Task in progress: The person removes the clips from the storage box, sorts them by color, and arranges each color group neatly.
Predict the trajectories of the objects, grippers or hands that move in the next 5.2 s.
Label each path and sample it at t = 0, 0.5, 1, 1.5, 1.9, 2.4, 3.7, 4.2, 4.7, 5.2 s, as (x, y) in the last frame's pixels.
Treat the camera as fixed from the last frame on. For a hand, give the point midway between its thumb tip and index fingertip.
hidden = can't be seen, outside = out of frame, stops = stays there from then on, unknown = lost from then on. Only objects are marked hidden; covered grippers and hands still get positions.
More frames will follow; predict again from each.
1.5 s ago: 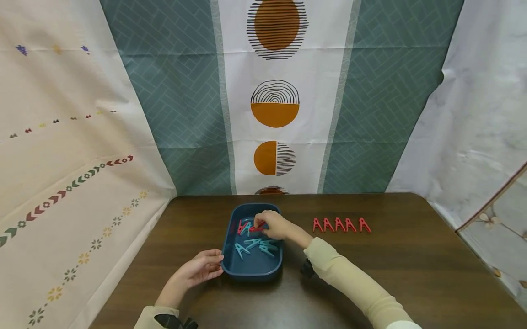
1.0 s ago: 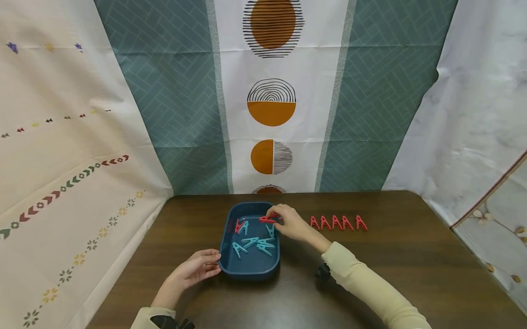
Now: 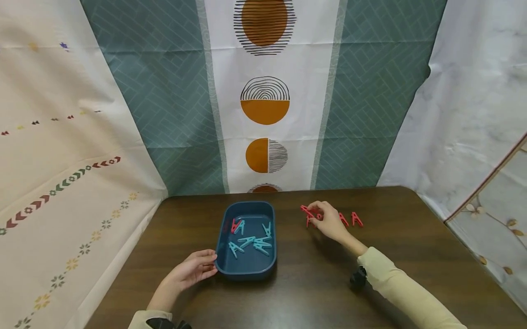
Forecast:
red clip: (307, 211) (338, 210) (364, 213) (372, 217) stops
right hand: (307, 215) (338, 214) (362, 218) (371, 222) (368, 222) (363, 215) (287, 211) (256, 215) (239, 221) (236, 230)

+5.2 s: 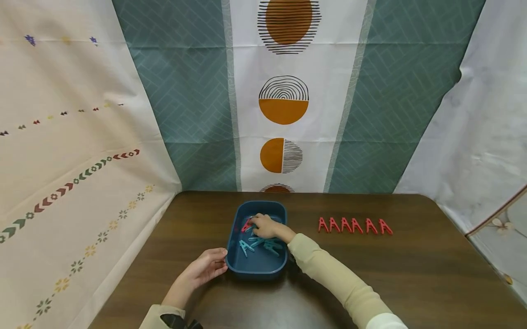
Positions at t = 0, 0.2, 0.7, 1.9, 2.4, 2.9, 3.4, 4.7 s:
red clip: (246, 227) (250, 233) (250, 229) (308, 214) (345, 214) (372, 220) (396, 222) (397, 225)
right hand: (248, 229) (251, 234) (252, 230) (307, 216) (343, 216) (369, 223) (393, 226) (400, 215)

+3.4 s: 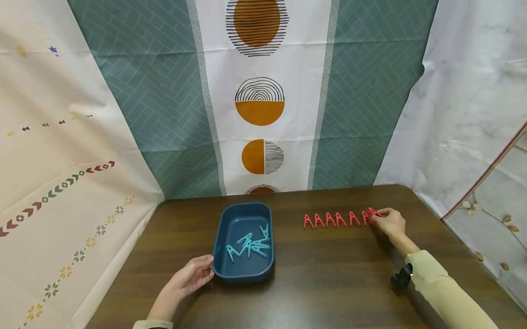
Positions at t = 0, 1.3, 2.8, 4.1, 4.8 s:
teal clip: (258, 249) (258, 249) (258, 249) (253, 237) (297, 220)
right hand: (374, 217) (380, 206) (275, 224) (249, 240) (296, 223)

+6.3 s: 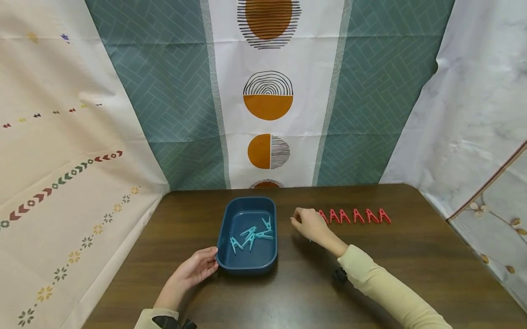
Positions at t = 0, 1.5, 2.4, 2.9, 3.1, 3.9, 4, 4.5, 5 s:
teal clip: (264, 235) (259, 235) (307, 219) (328, 231) stops
right hand: (290, 221) (254, 235) (304, 223) (327, 234) (327, 235) (330, 229) (330, 228) (321, 223) (289, 214)

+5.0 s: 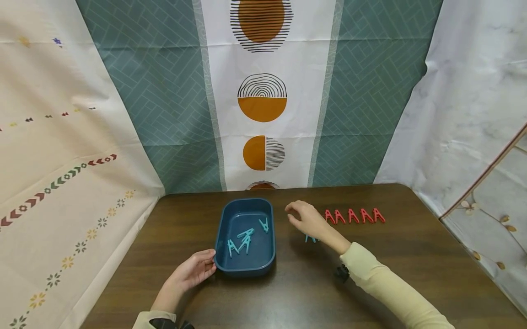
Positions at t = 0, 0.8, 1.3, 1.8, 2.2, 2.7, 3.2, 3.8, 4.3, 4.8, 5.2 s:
teal clip: (264, 226) (258, 226) (255, 226) (267, 217) (309, 216) (333, 227) (333, 233) stops
right hand: (284, 215) (257, 224) (254, 225) (265, 220) (306, 221) (333, 233) (334, 229) (325, 235) (310, 247) (264, 244) (238, 251)

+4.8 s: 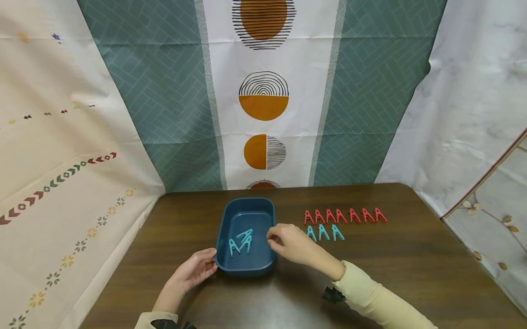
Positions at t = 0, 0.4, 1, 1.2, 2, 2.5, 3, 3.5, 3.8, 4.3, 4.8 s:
teal clip: (233, 246) (233, 246) (233, 257) (237, 260) (259, 235) (305, 222) (344, 222) (347, 233) stops
right hand: (266, 243) (239, 251) (235, 264) (239, 262) (259, 239) (303, 227) (344, 229) (346, 227) (335, 218) (288, 218) (250, 239)

